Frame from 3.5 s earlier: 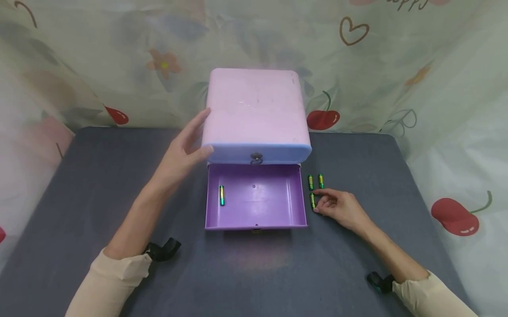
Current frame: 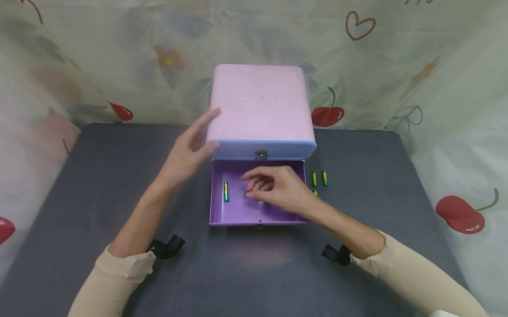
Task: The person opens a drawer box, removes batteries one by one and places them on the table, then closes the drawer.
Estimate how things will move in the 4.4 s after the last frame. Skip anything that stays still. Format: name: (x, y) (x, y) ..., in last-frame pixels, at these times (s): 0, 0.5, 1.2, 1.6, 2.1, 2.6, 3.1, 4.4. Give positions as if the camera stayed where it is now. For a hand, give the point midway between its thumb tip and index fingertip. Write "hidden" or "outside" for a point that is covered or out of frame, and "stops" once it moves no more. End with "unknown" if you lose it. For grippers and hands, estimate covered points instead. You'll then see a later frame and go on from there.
green and yellow battery: (226, 191) (226, 191) (226, 191) (226, 191) (225, 193) (226, 192) (227, 191) (238, 191)
right hand: (247, 187) (238, 189) (229, 190) (228, 191) (226, 193) (228, 192) (228, 192) (240, 191)

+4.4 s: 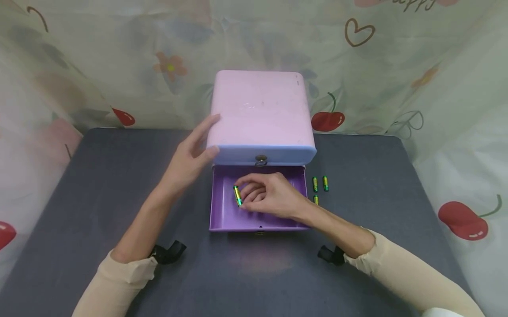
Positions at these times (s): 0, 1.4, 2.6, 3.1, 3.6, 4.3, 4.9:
green and yellow battery: (238, 196) (270, 197) (302, 194) (312, 193) (321, 191) (329, 195) (328, 201)
right hand: (240, 196) (272, 199) (302, 195) (312, 193) (320, 191) (328, 193) (328, 198)

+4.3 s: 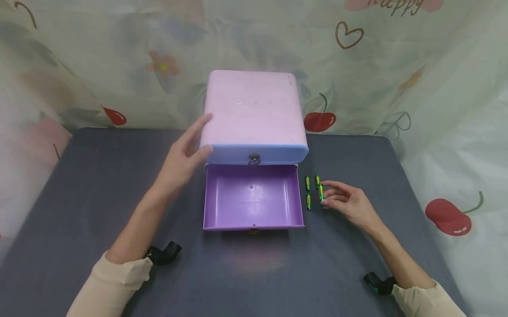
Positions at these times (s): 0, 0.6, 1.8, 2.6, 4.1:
right hand: (320, 192) (320, 197) (317, 197) (317, 198) (316, 222)

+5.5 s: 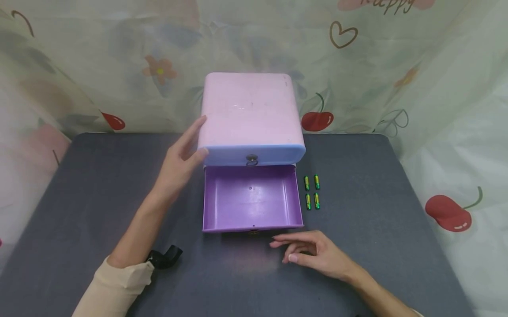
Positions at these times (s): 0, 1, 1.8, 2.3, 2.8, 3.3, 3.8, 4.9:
purple drawer with ring pull: (252, 199) (252, 199) (252, 199) (252, 199) (253, 199) (253, 197) (251, 194) (252, 185)
right hand: (282, 243) (263, 242) (248, 240) (242, 235) (243, 239) (247, 237) (246, 230) (246, 210)

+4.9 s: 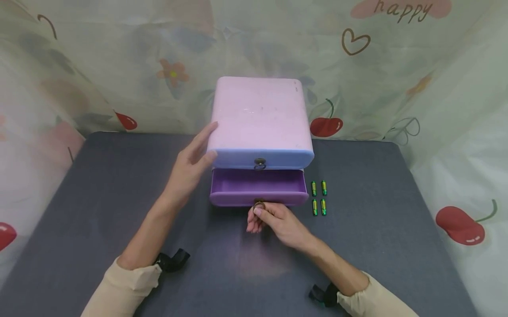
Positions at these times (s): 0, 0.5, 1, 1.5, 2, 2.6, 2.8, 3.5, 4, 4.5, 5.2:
purple drawer with ring pull: (259, 188) (259, 185) (259, 182) (259, 179) stops
right hand: (252, 213) (251, 206) (248, 197) (249, 191) (247, 188) (247, 189) (251, 190) (260, 192) (263, 193) (262, 195) (251, 197)

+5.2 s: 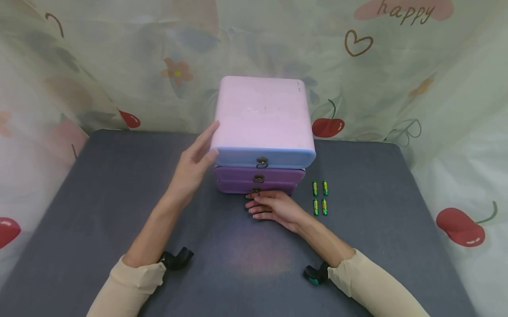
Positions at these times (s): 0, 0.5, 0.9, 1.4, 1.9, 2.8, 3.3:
purple drawer with ring pull: (257, 188) (257, 188) (257, 189) (257, 191) (257, 194) (258, 201) (258, 205)
right hand: (252, 196) (251, 197) (252, 197) (252, 201) (253, 208) (254, 222) (254, 231)

